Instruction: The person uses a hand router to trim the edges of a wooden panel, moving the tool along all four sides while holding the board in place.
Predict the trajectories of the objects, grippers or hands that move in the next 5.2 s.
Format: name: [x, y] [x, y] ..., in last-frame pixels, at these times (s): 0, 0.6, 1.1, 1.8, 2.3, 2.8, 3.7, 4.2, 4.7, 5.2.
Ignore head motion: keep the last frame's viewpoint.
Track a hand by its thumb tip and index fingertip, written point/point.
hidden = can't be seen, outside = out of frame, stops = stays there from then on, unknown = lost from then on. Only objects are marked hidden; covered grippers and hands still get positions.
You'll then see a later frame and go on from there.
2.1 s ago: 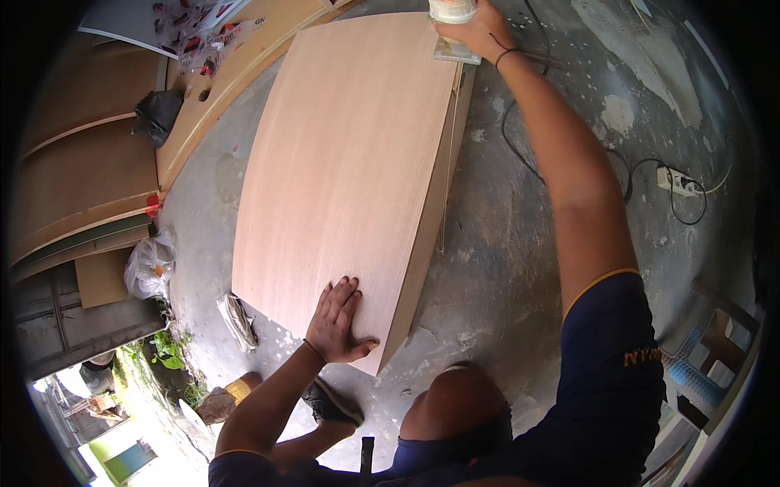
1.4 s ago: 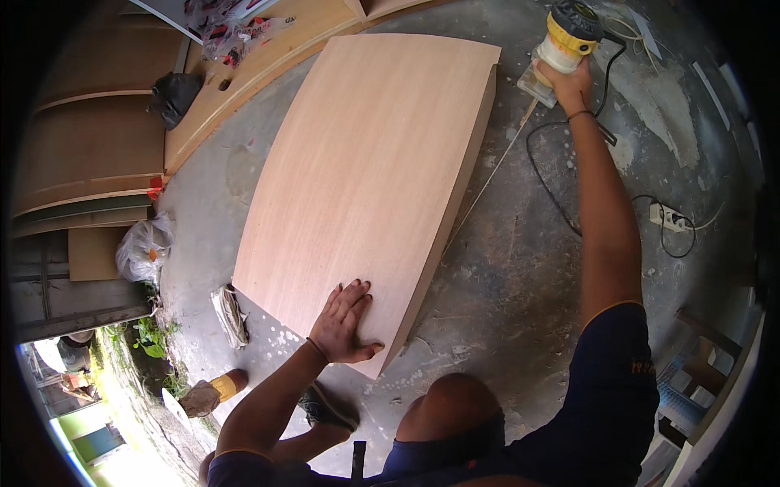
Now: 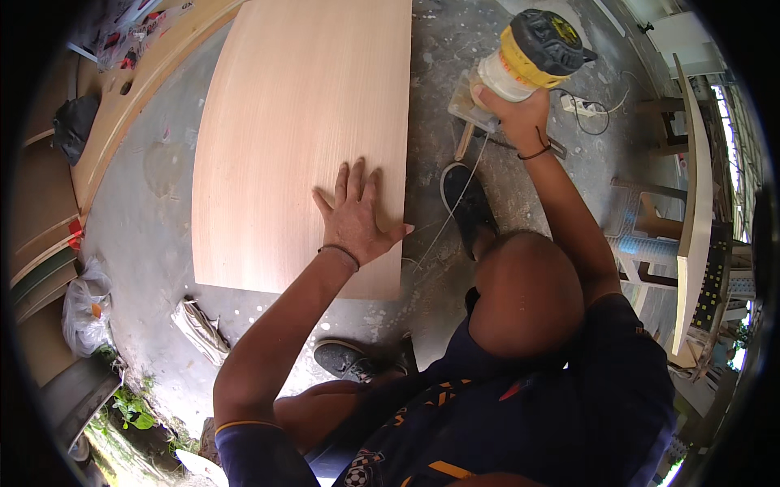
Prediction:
yellow and black hand router: [522, 66] [450, 8] outside outside outside outside outside outside outside outside
left hand: [396, 227]/[370, 170] [390, 137]/[376, 104] [397, 137]/[382, 107] [397, 141]/[384, 105] [397, 143]/[383, 107] [394, 144]/[381, 109] [396, 144]/[381, 110] [398, 147]/[383, 110] [396, 145]/[380, 110] [390, 143]/[374, 110]
right hand: [478, 89]/[496, 66] [422, 31]/[434, 13] [395, 22]/outside [393, 2]/outside outside outside outside [396, 10]/outside outside outside

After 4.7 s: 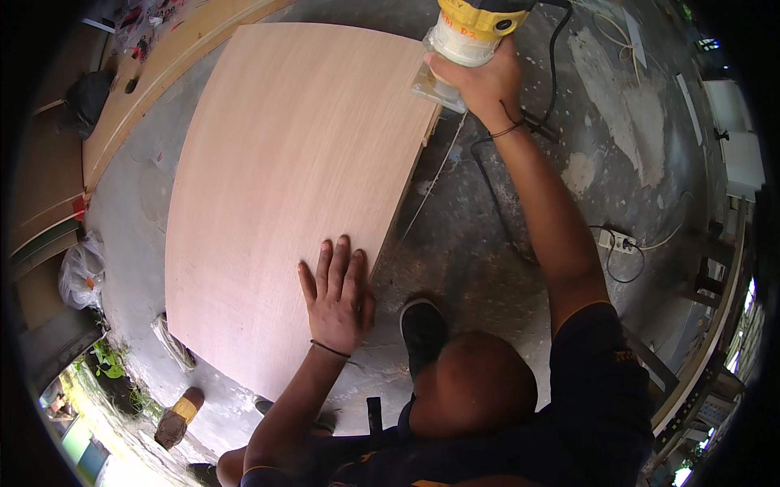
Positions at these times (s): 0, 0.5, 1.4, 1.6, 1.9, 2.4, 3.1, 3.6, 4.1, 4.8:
yellow and black hand router: [469, 33] [485, 26] [587, 224] [584, 221] [582, 226] [592, 249] [588, 261] [576, 256] [575, 245] [402, 191]
left hand: [364, 288]/[356, 248] [357, 285]/[349, 247] [331, 169]/[305, 145] [202, 341]/[205, 359] [202, 350]/[218, 354] [109, 288]/[121, 300] [125, 222]/[117, 240] [425, 212]/[423, 194] [352, 315]/[351, 302] [316, 310]/[289, 271]
right hand: [427, 59]/[472, 27] [467, 23]/[512, 5] [558, 223]/[583, 202] [556, 218]/[580, 198] [557, 223]/[580, 201] [571, 245]/[588, 227] [565, 258]/[583, 236] [544, 252]/[578, 235] [547, 244]/[576, 224] [364, 245]/[368, 210]

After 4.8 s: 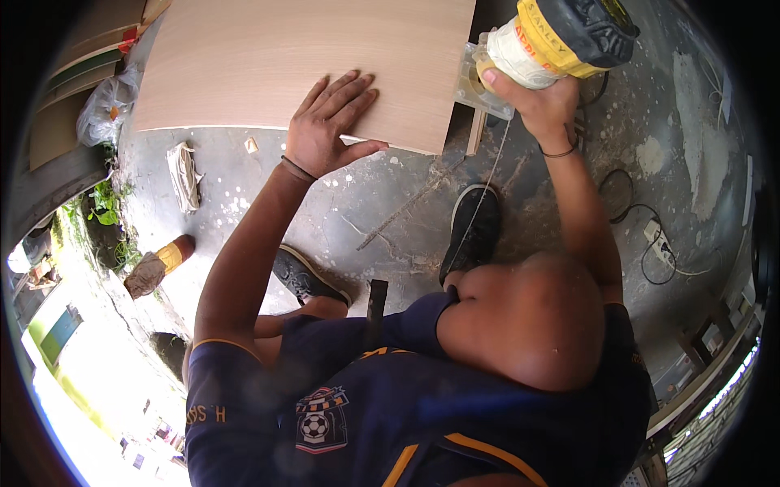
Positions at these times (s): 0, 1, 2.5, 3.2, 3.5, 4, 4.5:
yellow and black hand router: [545, 43] [501, 28] [490, 120] [566, 152] [585, 154] [492, 141] [483, 137]
left hand: [385, 146]/[375, 91] [386, 141]/[378, 88] [387, 139]/[382, 84] [417, 112]/[406, 75] [435, 136]/[435, 80] [381, 84]/[371, 57] [388, 85]/[380, 59]
right hand: [487, 75]/[502, 48] [449, 67]/[463, 36] [427, 155]/[439, 109] [489, 162]/[527, 115] [517, 158]/[561, 120] [426, 173]/[442, 125] [417, 166]/[424, 116]

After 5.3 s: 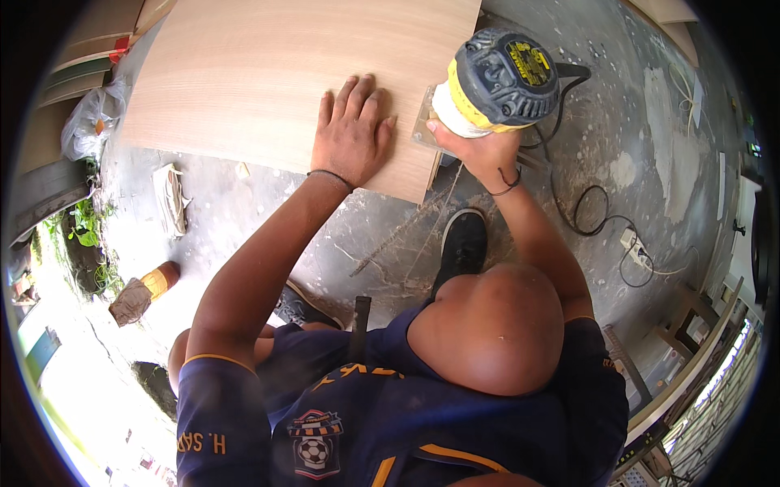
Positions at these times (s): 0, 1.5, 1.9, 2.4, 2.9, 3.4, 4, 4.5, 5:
yellow and black hand router: [490, 91] [513, 6] [484, 138] [485, 124] [494, 56] [492, 22] [484, 9] [474, 9] [471, 6]
left hand: [387, 120]/[378, 90] [373, 130]/[369, 97] [373, 111]/[370, 86] [375, 98]/[370, 72] [375, 100]/[369, 72] [372, 100]/[368, 72] [371, 102]/[366, 73] stops
right hand: [431, 127]/[449, 95] [475, 20]/[502, 5] [433, 161]/[454, 118] [423, 152]/[436, 107] [440, 89]/[455, 61] [443, 51]/[474, 24] [457, 15]/outside outside outside

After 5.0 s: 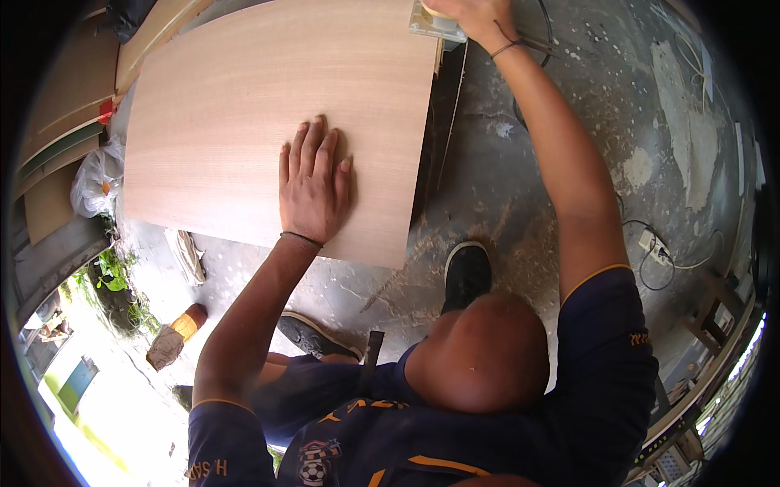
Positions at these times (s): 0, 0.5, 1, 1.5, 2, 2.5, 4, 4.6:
yellow and black hand router: [439, 16] [441, 4] outside outside outside outside outside [464, 85]
right hand: outside outside outside outside outside outside [417, 32]/outside [414, 130]/[430, 98]

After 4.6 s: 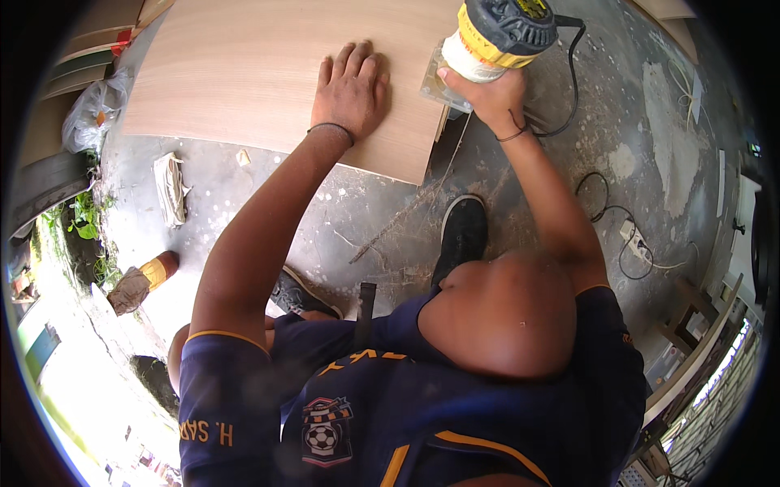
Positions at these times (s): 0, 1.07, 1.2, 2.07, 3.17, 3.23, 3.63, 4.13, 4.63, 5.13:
yellow and black hand router: [491, 43] [466, 140] [466, 146] [569, 179] [548, 78] [543, 70] [498, 50] [506, 69] [505, 92] [525, 127]
left hand: [382, 77]/[374, 53] [386, 70]/[375, 48] [386, 71]/[376, 50] [420, 167]/[426, 105] [401, 134]/[419, 88] [400, 132]/[422, 89] [401, 126]/[414, 79] [406, 123]/[413, 77] [405, 122]/[413, 76] [407, 121]/[420, 75]
right hand: [443, 70]/[460, 49] [410, 174]/[428, 144] [409, 181]/[425, 152] [519, 172]/[560, 151] [496, 109]/[516, 76] [487, 98]/[503, 67] [454, 84]/[467, 58] [457, 105]/[469, 72] [452, 130]/[468, 85] [467, 161]/[482, 111]

